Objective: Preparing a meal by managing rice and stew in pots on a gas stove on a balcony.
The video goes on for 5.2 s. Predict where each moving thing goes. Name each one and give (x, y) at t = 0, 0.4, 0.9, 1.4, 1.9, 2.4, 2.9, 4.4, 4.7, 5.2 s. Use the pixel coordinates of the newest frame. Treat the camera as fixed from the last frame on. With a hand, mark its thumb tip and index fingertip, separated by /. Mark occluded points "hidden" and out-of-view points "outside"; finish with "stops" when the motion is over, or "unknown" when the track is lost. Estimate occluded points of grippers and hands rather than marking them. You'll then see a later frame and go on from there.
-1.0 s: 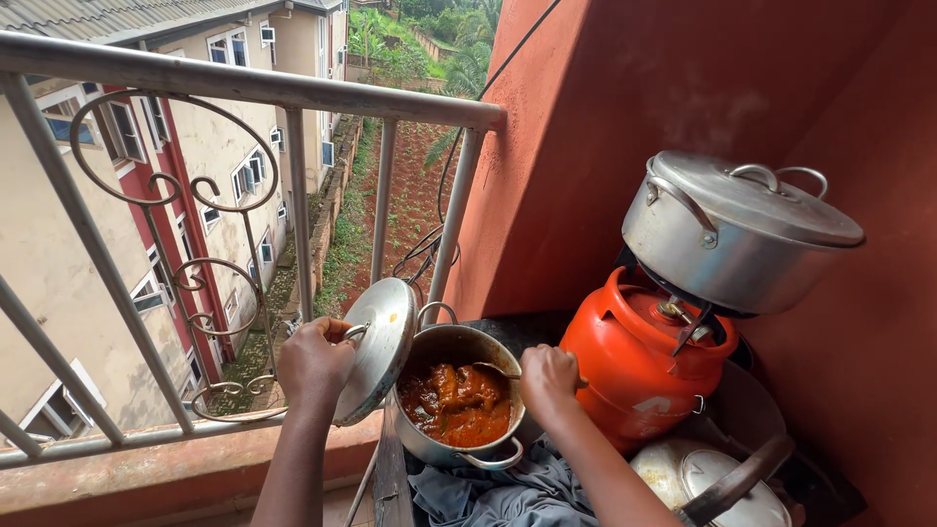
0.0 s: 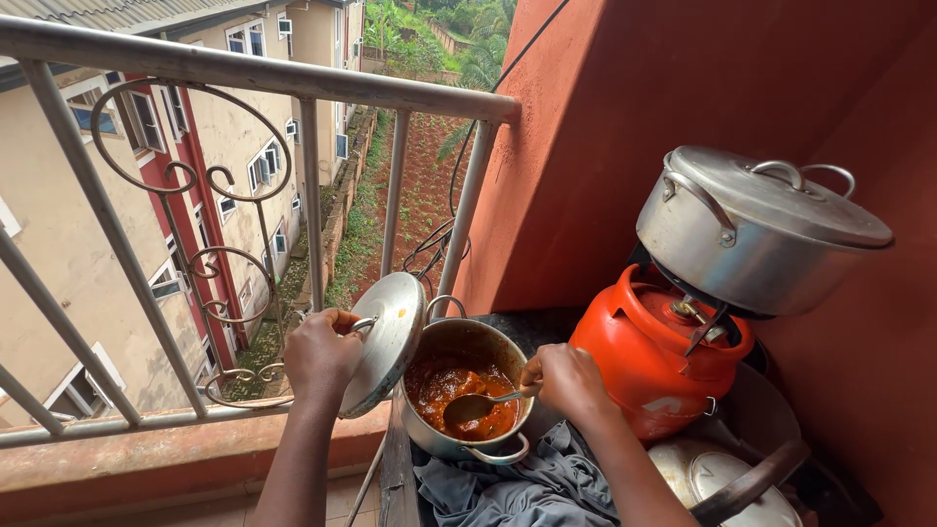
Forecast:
small two-handled metal stew pot: (464, 391) (464, 391) (464, 391) (464, 391) (464, 391) (464, 391) (464, 391) (426, 379) (434, 382) (522, 467)
small round metal pot lid: (381, 344) (407, 345) (455, 359) (456, 375) (457, 378) (452, 377) (453, 374) (441, 370) (456, 372) (544, 439)
metal serving spoon: (492, 401) (489, 390) (514, 393) (521, 395) (529, 398) (538, 401) hidden (521, 387) (546, 392) (664, 471)
left hand: (359, 333)/(355, 324) (385, 335)/(384, 327) (438, 347)/(442, 337) (455, 364)/(466, 359) (465, 371)/(472, 365) (456, 370)/(465, 368) (453, 333)/(448, 319) (415, 301)/(401, 304) (428, 290)/(409, 294) (499, 332)/(468, 336)
right hand: (532, 388)/(525, 382) (517, 394)/(522, 387) (509, 392)/(513, 379) (530, 334)/(525, 331) (487, 351)/(489, 346) (476, 354)/(479, 350) (497, 357)/(500, 347) (525, 407)/(507, 388) (568, 422)/(539, 401) (701, 515)/(644, 478)

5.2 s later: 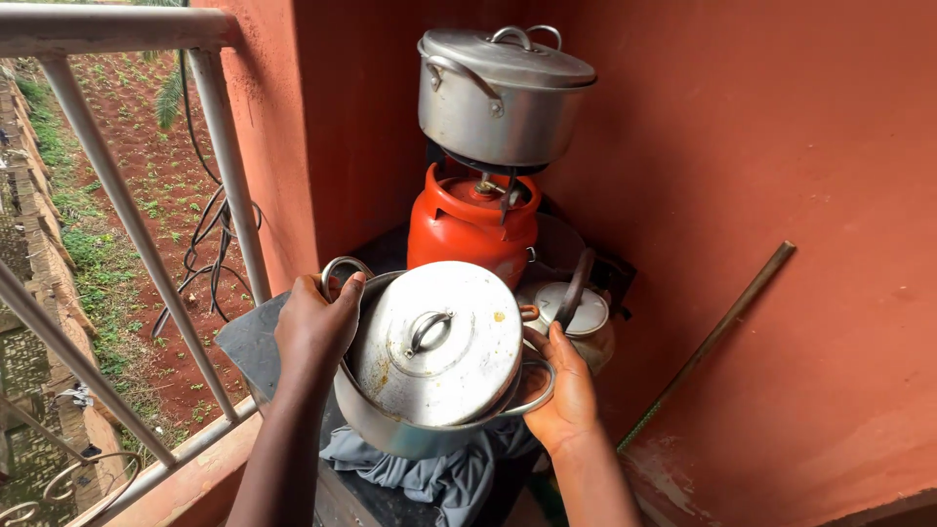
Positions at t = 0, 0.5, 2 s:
small two-handled metal stew pot: (430, 370) (618, 376) (673, 281)
small round metal pot lid: (438, 341) (622, 348) (677, 262)
metal serving spoon: (527, 312) (699, 310) hidden
left hand: (358, 276)/(331, 296) (543, 294)/(499, 315) (647, 208)/(603, 223)
right hand: (558, 325)/(517, 325) (748, 324)/(693, 324) (754, 256)/(733, 258)

